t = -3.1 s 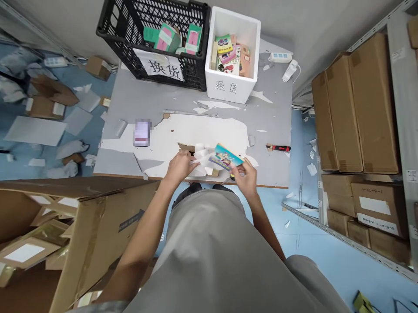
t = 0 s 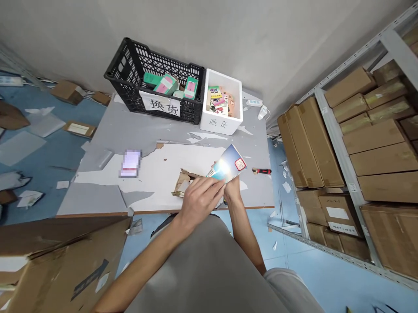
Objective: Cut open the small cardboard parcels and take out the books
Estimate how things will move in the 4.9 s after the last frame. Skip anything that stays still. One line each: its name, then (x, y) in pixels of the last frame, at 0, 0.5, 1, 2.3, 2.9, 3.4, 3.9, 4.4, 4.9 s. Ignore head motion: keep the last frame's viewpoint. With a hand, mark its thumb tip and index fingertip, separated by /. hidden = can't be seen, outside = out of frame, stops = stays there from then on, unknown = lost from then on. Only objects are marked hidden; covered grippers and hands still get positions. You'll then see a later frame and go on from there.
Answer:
colorful blue children's book: (228, 165) (208, 156) (195, 173) (217, 93) stops
white foam wrapping sheet: (195, 190) (195, 190) hidden (199, 193) (209, 274) outside hidden hidden hidden
opened small cardboard box: (190, 185) (190, 185) (190, 185) (200, 191) (214, 286) outside outside hidden hidden
right hand: (217, 169)/(215, 164) (221, 161)/(218, 164) (202, 181)/(198, 180) (213, 192)/(211, 196) unknown

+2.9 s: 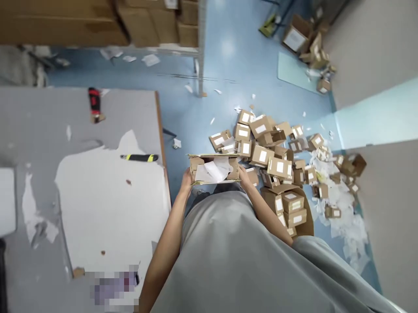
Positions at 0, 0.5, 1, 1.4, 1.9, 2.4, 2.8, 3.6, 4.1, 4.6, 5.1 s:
white foam wrapping sheet: (214, 170) (296, 147) hidden hidden hidden hidden hidden hidden hidden hidden hidden
opened small cardboard box: (214, 169) (298, 145) (296, 137) hidden hidden hidden hidden hidden hidden hidden hidden
small taped parcel with wide white label: hidden hidden hidden hidden hidden hidden (237, 265) (237, 265) (234, 262) outside (128, 297)
left hand: (191, 167)/(193, 168) (280, 137)/(276, 141) (291, 132)/(285, 140) (198, 166)/(201, 166) (159, 271)/(168, 253) (194, 283)/(190, 275) (225, 274)/(221, 269) unknown

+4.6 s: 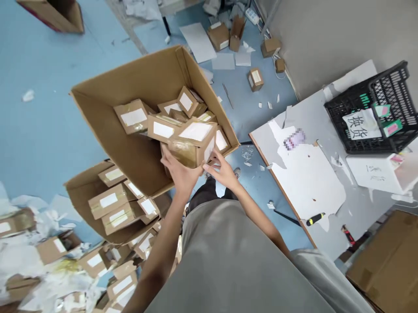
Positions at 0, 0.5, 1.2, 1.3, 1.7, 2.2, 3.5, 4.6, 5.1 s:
small taped parcel with wide white label: (193, 143) (310, 163) (303, 170) stops
small parcel with yellow tape: (221, 139) (221, 139) (221, 139) (221, 139) (214, 138) (213, 138) (319, 186) (316, 183) (316, 183)
left hand: (204, 163)/(163, 145) (293, 176)/(298, 161) (237, 158)/(238, 153) (220, 155)/(219, 151) (190, 157)/(190, 154) (214, 142)/(213, 142) (309, 187)/(310, 181) unknown
right hand: (202, 166)/(209, 147) (306, 183)/(311, 172) (263, 162)/(266, 153) (242, 155)/(243, 145) (209, 144)/(213, 137) (218, 138)/(220, 136) unknown

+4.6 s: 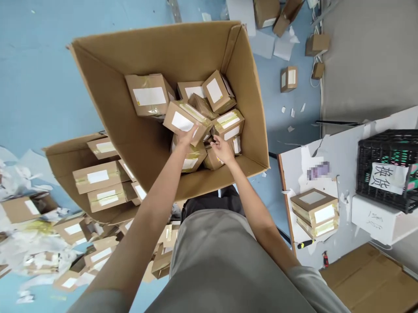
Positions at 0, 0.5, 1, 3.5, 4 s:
small parcel with yellow tape: hidden (188, 124) (300, 192) (332, 231) (332, 231)
larger taped parcel with white labels: (191, 156) (191, 156) (191, 156) (186, 140) (412, 260)
right hand: (207, 142)/(209, 136) (219, 149)/(222, 143) (319, 232)/(303, 198) (201, 158)/(200, 152) (376, 281)/(405, 272)

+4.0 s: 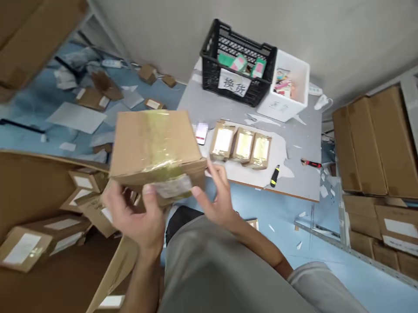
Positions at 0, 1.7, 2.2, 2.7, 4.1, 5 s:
small taped parcel with wide white label: (223, 141) (226, 129) (235, 118) (243, 108) (243, 111) (243, 111)
small parcel with yellow tape: (243, 145) (247, 123) (254, 120) (263, 116) stops
small parcel with yellow tape: (260, 150) (266, 128) (271, 125) (279, 122) stops
larger taped parcel with white labels: (158, 155) hidden (279, 111) (287, 99) (248, 155) (244, 160)
left hand: (151, 187)/(127, 170) (228, 131)/(221, 134) unknown

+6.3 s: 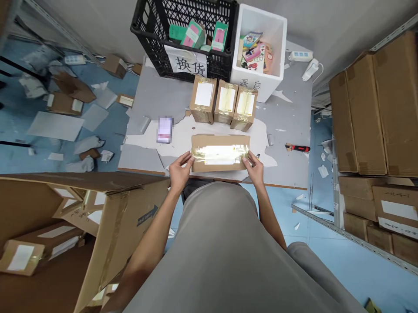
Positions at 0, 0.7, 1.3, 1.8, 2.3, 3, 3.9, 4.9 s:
small taped parcel with wide white label: (203, 98) (203, 98) (201, 96) (214, 98) (219, 97) stops
small parcel with yellow tape: (225, 102) (225, 102) (224, 100) (234, 101) (242, 101) stops
small parcel with yellow tape: (244, 108) (244, 108) (243, 105) (252, 104) (261, 106) stops
larger taped parcel with white labels: (220, 153) (220, 157) (218, 162) (218, 162) (218, 162) (223, 158) (226, 149) (225, 151)
black and yellow utility knife: (254, 164) (254, 164) (254, 164) (254, 164) (254, 164) (253, 150) (221, 144) (217, 146)
left hand: (194, 157)/(191, 152) (195, 156)/(191, 150) (200, 105)/(189, 101) (210, 111)/(207, 106) (204, 122)/(197, 117) (205, 156)/(201, 147) (209, 153)/(209, 147) (209, 153)/(209, 146)
right hand: (243, 157)/(244, 149) (246, 153)/(244, 154) (244, 118)/(251, 117) (253, 119)/(255, 114) (253, 151)/(267, 147) (252, 154)/(250, 155) (223, 147)/(222, 144) (214, 152)/(214, 151)

